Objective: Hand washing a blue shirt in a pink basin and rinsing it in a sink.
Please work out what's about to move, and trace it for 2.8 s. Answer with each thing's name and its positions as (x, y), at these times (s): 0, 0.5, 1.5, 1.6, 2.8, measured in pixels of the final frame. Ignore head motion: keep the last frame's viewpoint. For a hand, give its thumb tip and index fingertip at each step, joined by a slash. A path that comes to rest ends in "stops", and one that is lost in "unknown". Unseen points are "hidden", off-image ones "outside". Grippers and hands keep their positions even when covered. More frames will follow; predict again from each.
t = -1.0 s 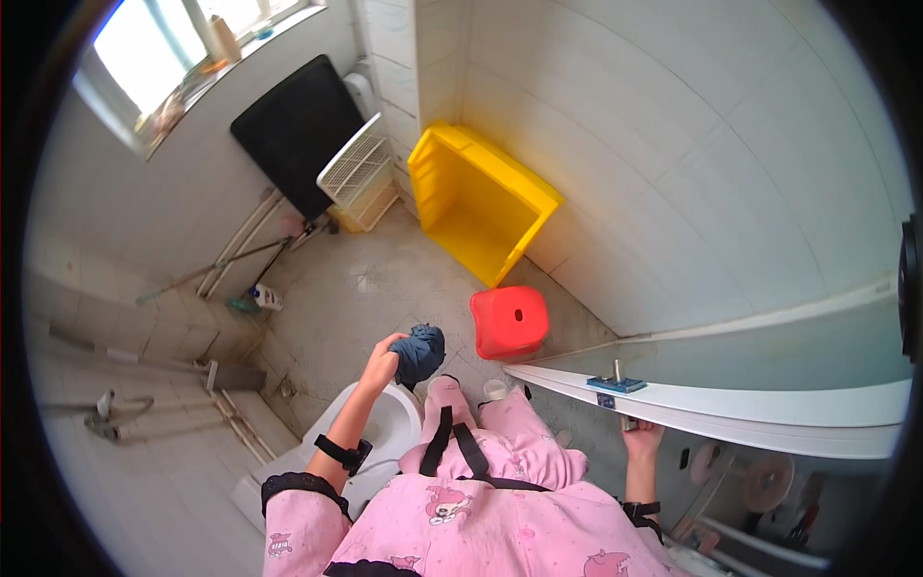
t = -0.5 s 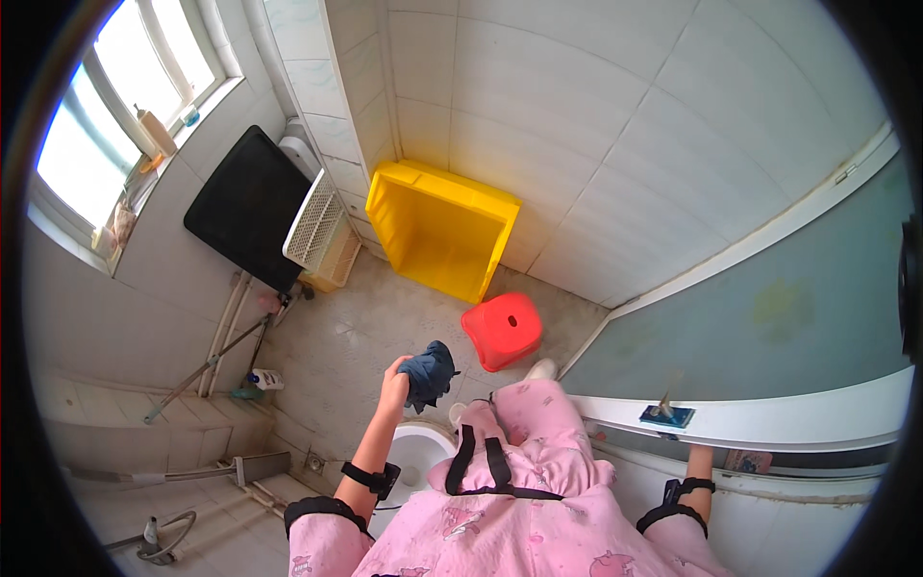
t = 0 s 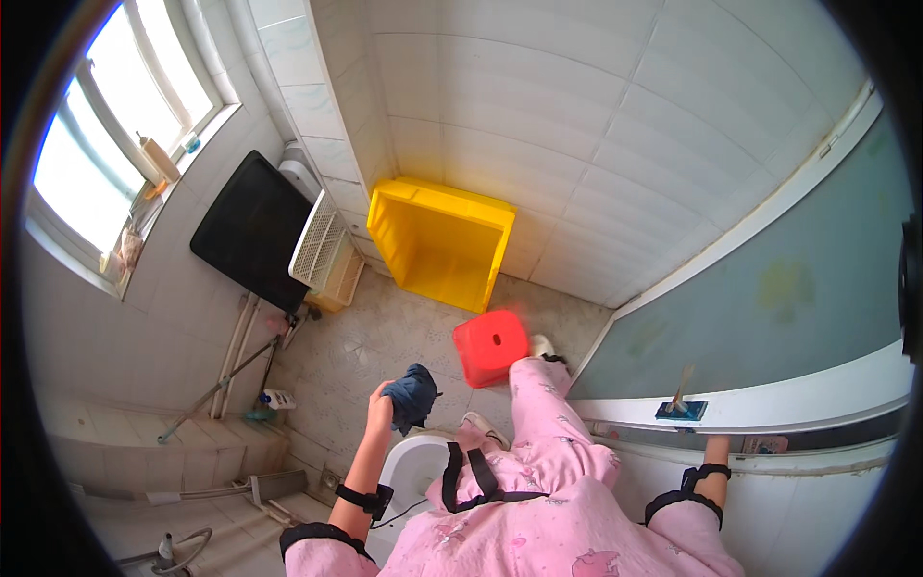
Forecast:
blue shirt: (411, 397) (411, 410) (638, 371) (651, 368) (789, 434)
frosted glass door with white frame: (764, 310) (770, 295) (715, 132) (715, 132) hidden
left hand: (394, 399)/(405, 385) (391, 414)/(401, 400) (656, 345)/(659, 354) (671, 342)/(674, 352) (808, 430)/(798, 438)
right hand: (729, 410)/(716, 399) (705, 382)/(691, 371) (644, 376)/(643, 367) (650, 376)/(653, 364) (782, 432)/(780, 443)

